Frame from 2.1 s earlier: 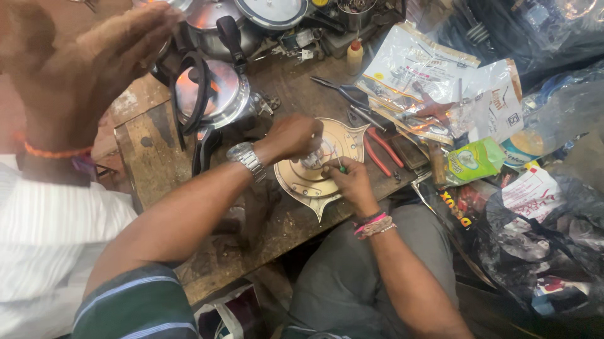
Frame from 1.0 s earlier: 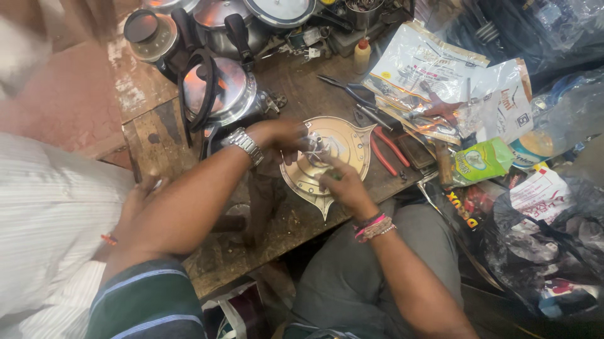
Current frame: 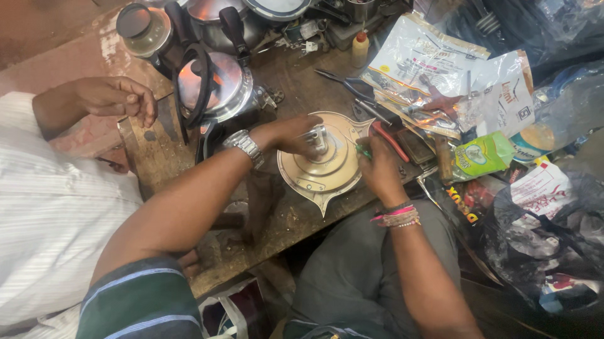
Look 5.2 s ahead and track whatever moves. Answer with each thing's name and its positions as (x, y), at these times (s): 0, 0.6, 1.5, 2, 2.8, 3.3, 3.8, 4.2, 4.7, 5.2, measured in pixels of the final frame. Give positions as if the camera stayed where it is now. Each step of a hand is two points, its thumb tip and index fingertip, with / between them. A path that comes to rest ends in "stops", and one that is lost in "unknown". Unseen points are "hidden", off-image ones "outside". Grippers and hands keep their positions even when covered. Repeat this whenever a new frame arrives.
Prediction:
small green screwdriver: (361, 150) (353, 148) (351, 151) (346, 151) (349, 154) (352, 156) (350, 153) stops
left hand: (318, 155)/(319, 123) (314, 153)/(322, 127) (314, 155)/(326, 128) (315, 153)/(324, 132) stops
right hand: (360, 154)/(362, 140) (355, 145)/(353, 147) (350, 150)/(348, 148) (349, 150)/(344, 150) (357, 152)/(356, 143) (360, 148)/(356, 144) (355, 151)/(351, 155) (354, 145)/(352, 142) (354, 148)/(353, 146) (351, 146)/(349, 148)

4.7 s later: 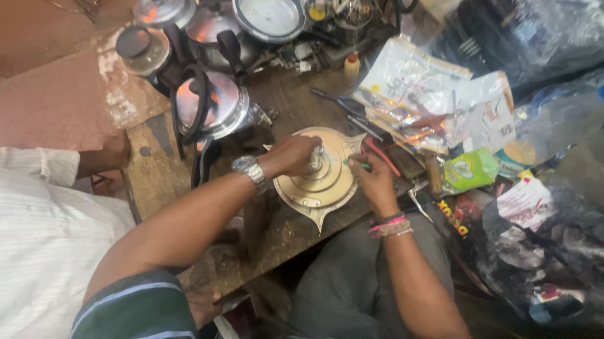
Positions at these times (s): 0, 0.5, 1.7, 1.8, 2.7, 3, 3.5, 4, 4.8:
left hand: (313, 167)/(316, 148) (312, 167)/(316, 147) (309, 167)/(318, 146) (311, 167)/(317, 146) (311, 168)/(319, 147) (312, 168)/(320, 143) (311, 167)/(317, 145) (313, 169)/(319, 146) (323, 169)/(329, 135)
right hand: (350, 163)/(349, 160) (347, 160)/(346, 162) (351, 160)/(353, 146) (350, 162)/(352, 147) (354, 158)/(353, 154) (352, 161)/(355, 151) (355, 160)/(354, 155) (355, 157)/(354, 153) (361, 154)/(359, 157)

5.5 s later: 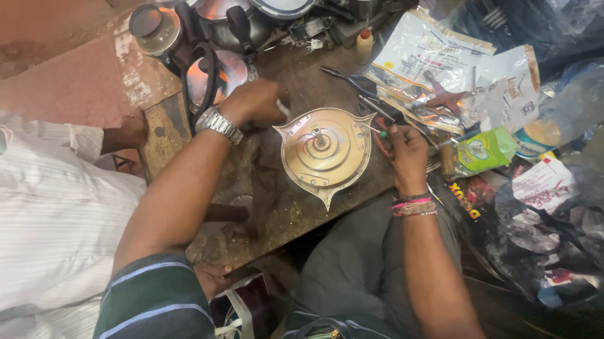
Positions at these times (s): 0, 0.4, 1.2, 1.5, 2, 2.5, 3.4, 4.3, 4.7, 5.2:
small green screwdriver: (381, 134) (380, 153) (400, 159) (394, 162) (384, 168) stops
white plastic terminal connector: (282, 108) (269, 75) (248, 145) (242, 164) stops
left hand: (278, 119)/(284, 110) (267, 104)/(271, 95) (268, 171)/(254, 150) (320, 177)/(298, 158) (318, 187)/(293, 169) (318, 186)/(291, 169) (320, 184)/(291, 168) (328, 150)/(310, 123) (309, 146)/(308, 144) (311, 155)/(311, 145)
right hand: (392, 127)/(386, 131) (387, 154)/(387, 154) (402, 166)/(404, 160) (398, 168)/(398, 157) (387, 135)/(393, 133) (385, 128)/(390, 126) outside (356, 158)/(353, 147) (368, 135)/(368, 127) (385, 119)/(383, 115)

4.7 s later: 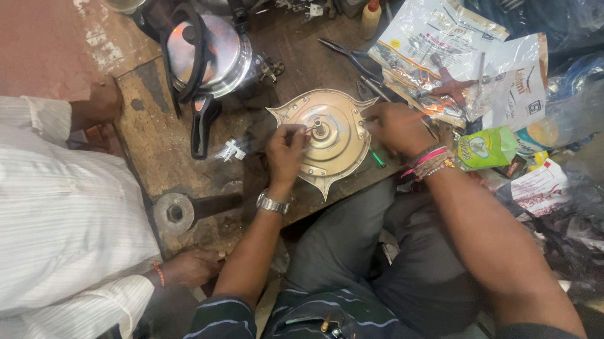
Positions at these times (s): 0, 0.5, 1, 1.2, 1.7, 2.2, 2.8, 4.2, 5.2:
left hand: (304, 132)/(303, 129) (305, 140)/(305, 129) (303, 136)/(301, 130) (300, 136)/(299, 130) (286, 147)/(283, 140) (296, 153)/(285, 137) (307, 156)/(288, 138) (282, 166)/(269, 150) (289, 167)/(280, 153)
right hand: (367, 126)/(367, 115) (385, 110)/(384, 104) (382, 130)/(377, 124) (394, 115)/(394, 101) (383, 123)/(381, 112) (361, 134)/(362, 113) (410, 99)/(408, 84) (587, 60)/(602, 47) (482, 101)/(490, 98)

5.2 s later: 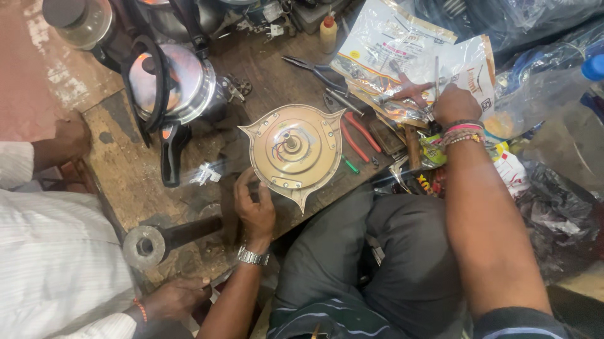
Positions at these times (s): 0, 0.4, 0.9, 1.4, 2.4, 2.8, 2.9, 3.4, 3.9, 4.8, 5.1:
large black-handled screwdriver: hidden hidden (412, 82) (364, 104) (344, 98) (341, 93) (340, 95) (334, 100) (333, 98) (334, 98) (339, 99)
left hand: (262, 182)/(252, 169) (262, 182)/(253, 169) (272, 169)/(261, 153) (335, 130)/(342, 118) (336, 124)/(338, 116) (342, 125)/(345, 99) (343, 121)/(343, 97) (342, 116)/(339, 93) (339, 121)/(335, 94) stops
right hand: (443, 100)/(450, 96) (438, 105)/(453, 95) (411, 79)/(420, 60) (343, 111)/(357, 87) (344, 111)/(333, 77) (337, 105)/(330, 75) (336, 106)/(330, 76) (329, 109)/(325, 82) (330, 104)/(325, 81) (329, 107)/(329, 80) (330, 106)/(330, 78)

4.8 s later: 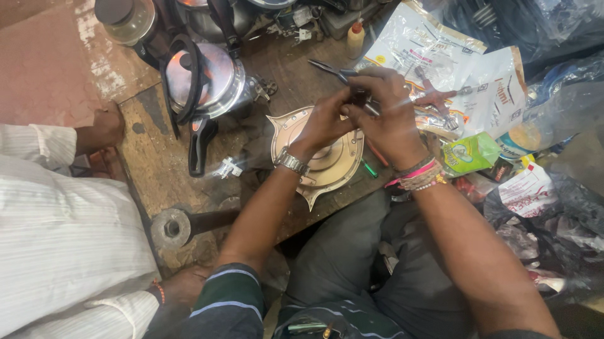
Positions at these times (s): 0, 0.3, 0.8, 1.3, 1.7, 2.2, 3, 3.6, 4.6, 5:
gold ceiling fan motor housing: (317, 149) (318, 147) (316, 146) (313, 147) (312, 144) (319, 137) stops
large black-handled screwdriver: (360, 97) (365, 99) (365, 106) (382, 97) (382, 95) (376, 101) (370, 129) (365, 132) (364, 137) (365, 138)
left hand: (364, 119)/(364, 92) (362, 123)/(363, 94) (317, 156)/(317, 106) (315, 169)/(294, 120) (317, 172)/(302, 115) (340, 154)/(304, 110) (341, 151)/(312, 111) stops
right hand: (354, 106)/(356, 79) (355, 105)/(357, 77) (362, 112)/(360, 75) (375, 106)/(381, 69) (371, 104)/(380, 66) (367, 109)/(376, 74) (375, 144)/(359, 120) (361, 131)/(373, 122) (360, 140)/(373, 120) (363, 139)/(378, 122)

